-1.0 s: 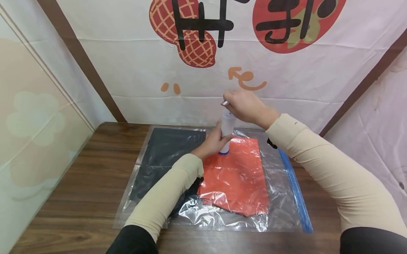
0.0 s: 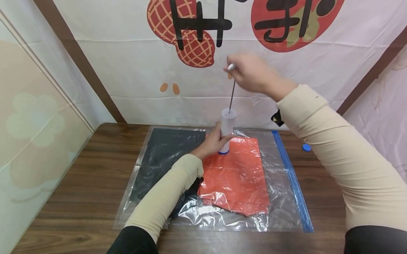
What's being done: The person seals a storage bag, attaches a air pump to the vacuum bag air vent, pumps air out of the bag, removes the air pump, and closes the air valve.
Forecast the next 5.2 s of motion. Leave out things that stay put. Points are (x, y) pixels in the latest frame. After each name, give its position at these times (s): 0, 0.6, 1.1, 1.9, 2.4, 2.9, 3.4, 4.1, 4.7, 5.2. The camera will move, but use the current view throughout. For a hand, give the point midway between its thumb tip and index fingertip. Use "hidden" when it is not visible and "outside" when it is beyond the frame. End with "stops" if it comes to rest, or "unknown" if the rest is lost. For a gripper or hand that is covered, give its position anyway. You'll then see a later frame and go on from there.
right hand: (220, 71) (216, 77) (215, 111) (222, 52) (216, 87) (215, 110) (222, 66) (215, 99) (217, 87) (222, 54)

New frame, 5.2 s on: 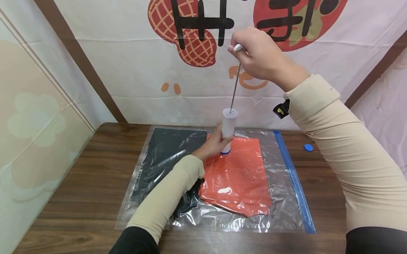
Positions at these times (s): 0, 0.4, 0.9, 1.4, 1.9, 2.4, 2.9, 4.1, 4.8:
right hand: (224, 53) (217, 95) (219, 97) (227, 51) (219, 82) (217, 110) (219, 83) (217, 110) (220, 94)

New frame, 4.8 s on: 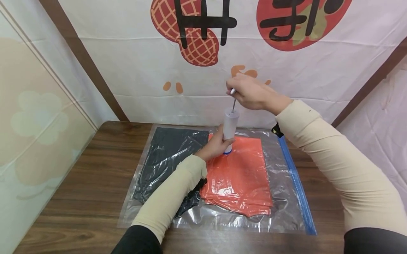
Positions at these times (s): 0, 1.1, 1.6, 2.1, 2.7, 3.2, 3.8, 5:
right hand: (222, 94) (227, 52) (221, 89) (219, 110) (220, 99) (221, 115) stops

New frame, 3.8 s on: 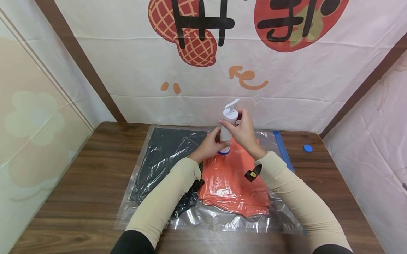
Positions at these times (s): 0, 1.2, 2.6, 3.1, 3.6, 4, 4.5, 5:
right hand: (219, 117) (219, 118) (220, 125) stops

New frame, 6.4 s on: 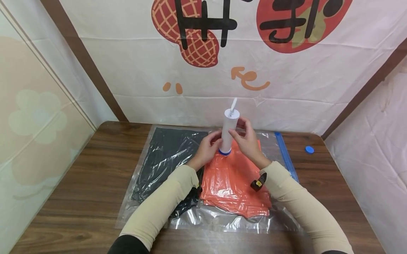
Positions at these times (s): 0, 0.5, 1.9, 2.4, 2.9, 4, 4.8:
white hand air pump: (229, 128) (230, 128) (230, 127) (230, 127) (230, 127) (231, 126) (219, 126)
right hand: (224, 123) (223, 125) (221, 124) (222, 124) (223, 124) (225, 120) (228, 149)

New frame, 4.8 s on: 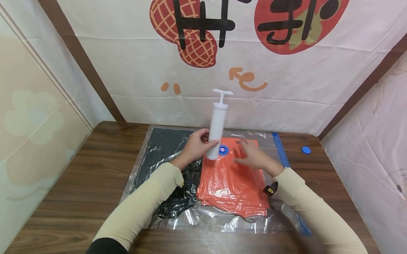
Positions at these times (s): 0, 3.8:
white hand air pump: (217, 126) (102, 154)
left hand: (208, 138) (87, 151)
right hand: (226, 150) (229, 168)

